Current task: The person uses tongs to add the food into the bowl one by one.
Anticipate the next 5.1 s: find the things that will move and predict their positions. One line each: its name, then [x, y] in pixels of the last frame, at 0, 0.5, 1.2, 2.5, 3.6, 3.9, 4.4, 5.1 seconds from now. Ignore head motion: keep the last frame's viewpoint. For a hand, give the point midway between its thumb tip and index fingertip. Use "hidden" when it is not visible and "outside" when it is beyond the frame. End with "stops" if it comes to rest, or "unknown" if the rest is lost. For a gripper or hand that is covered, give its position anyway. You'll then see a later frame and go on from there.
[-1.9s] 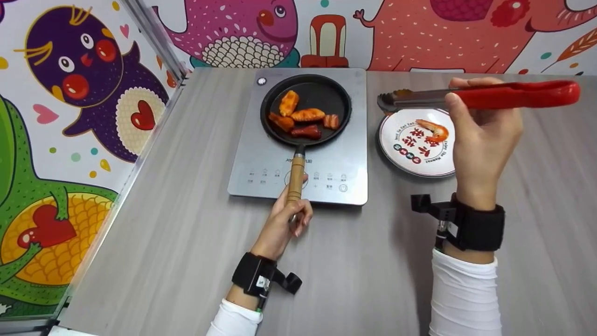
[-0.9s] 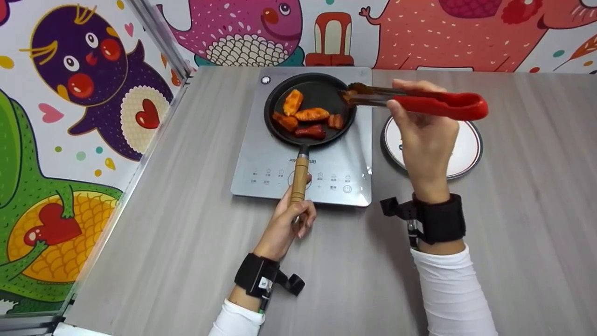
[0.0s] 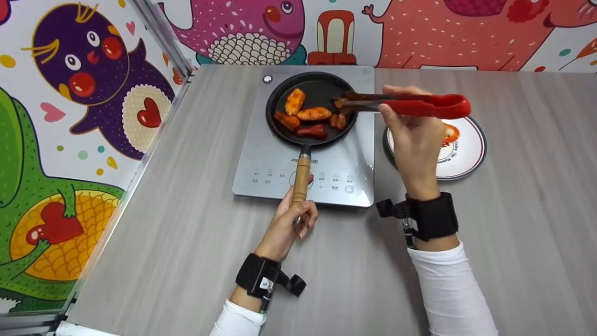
red-handled metal tongs: [401, 104] [401, 103] [402, 104] [404, 103] [430, 102] [454, 103] [495, 102] [478, 105]
right hand: [386, 103] [387, 102] [387, 102] [398, 100] [422, 95] [442, 96] [482, 93] [469, 96]

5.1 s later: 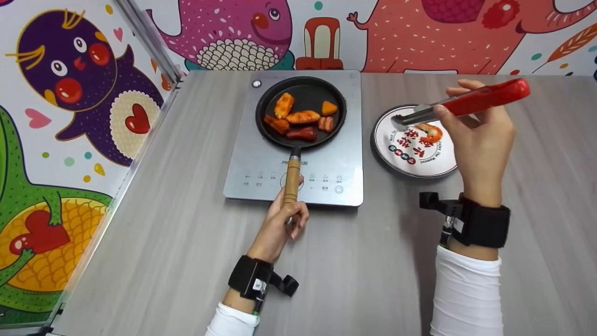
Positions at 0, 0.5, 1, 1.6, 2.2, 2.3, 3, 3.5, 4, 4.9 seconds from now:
red-handled metal tongs: [457, 105] [461, 106] [469, 107] [479, 108] [480, 109] [480, 109] [488, 107] [486, 107] [474, 111] [485, 108]
shrimp: [431, 132] [431, 132] [431, 132] [431, 132] [430, 132] [431, 130] [435, 119] [430, 118] [426, 118] [428, 114]
right hand: [448, 96] [458, 98] [466, 98] [474, 100] [475, 101] [475, 101] [480, 100] [477, 100] [466, 104] [477, 100]

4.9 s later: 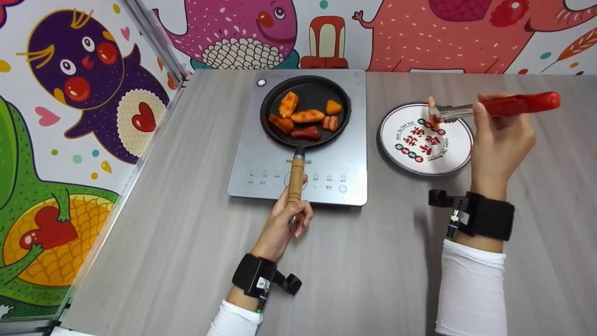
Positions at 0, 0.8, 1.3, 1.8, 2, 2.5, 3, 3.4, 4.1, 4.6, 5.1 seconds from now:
red-handled metal tongs: [492, 107] [482, 96] [439, 93] [398, 97] [379, 98] [341, 107] [336, 109] [328, 114] [332, 113] [346, 106] [361, 106]
shrimp: [434, 113] [415, 93] [377, 87] [346, 87] [332, 86] [309, 89] [310, 91] [308, 93] [308, 96] stops
right hand: [483, 99] [467, 87] [424, 85] [384, 93] [367, 97] [332, 110] [327, 111] [319, 116] [320, 114] [333, 106] [350, 104]

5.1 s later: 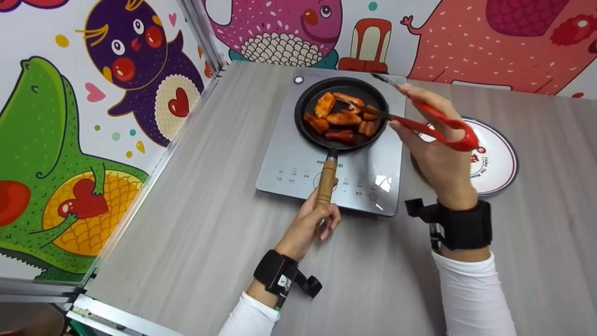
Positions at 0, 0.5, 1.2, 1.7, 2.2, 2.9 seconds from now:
red-handled metal tongs: [415, 117] [503, 179] [504, 274] [476, 256] [476, 262] [477, 267]
right hand: [401, 112] [473, 170] [490, 281] [447, 260] [432, 257] [440, 217]

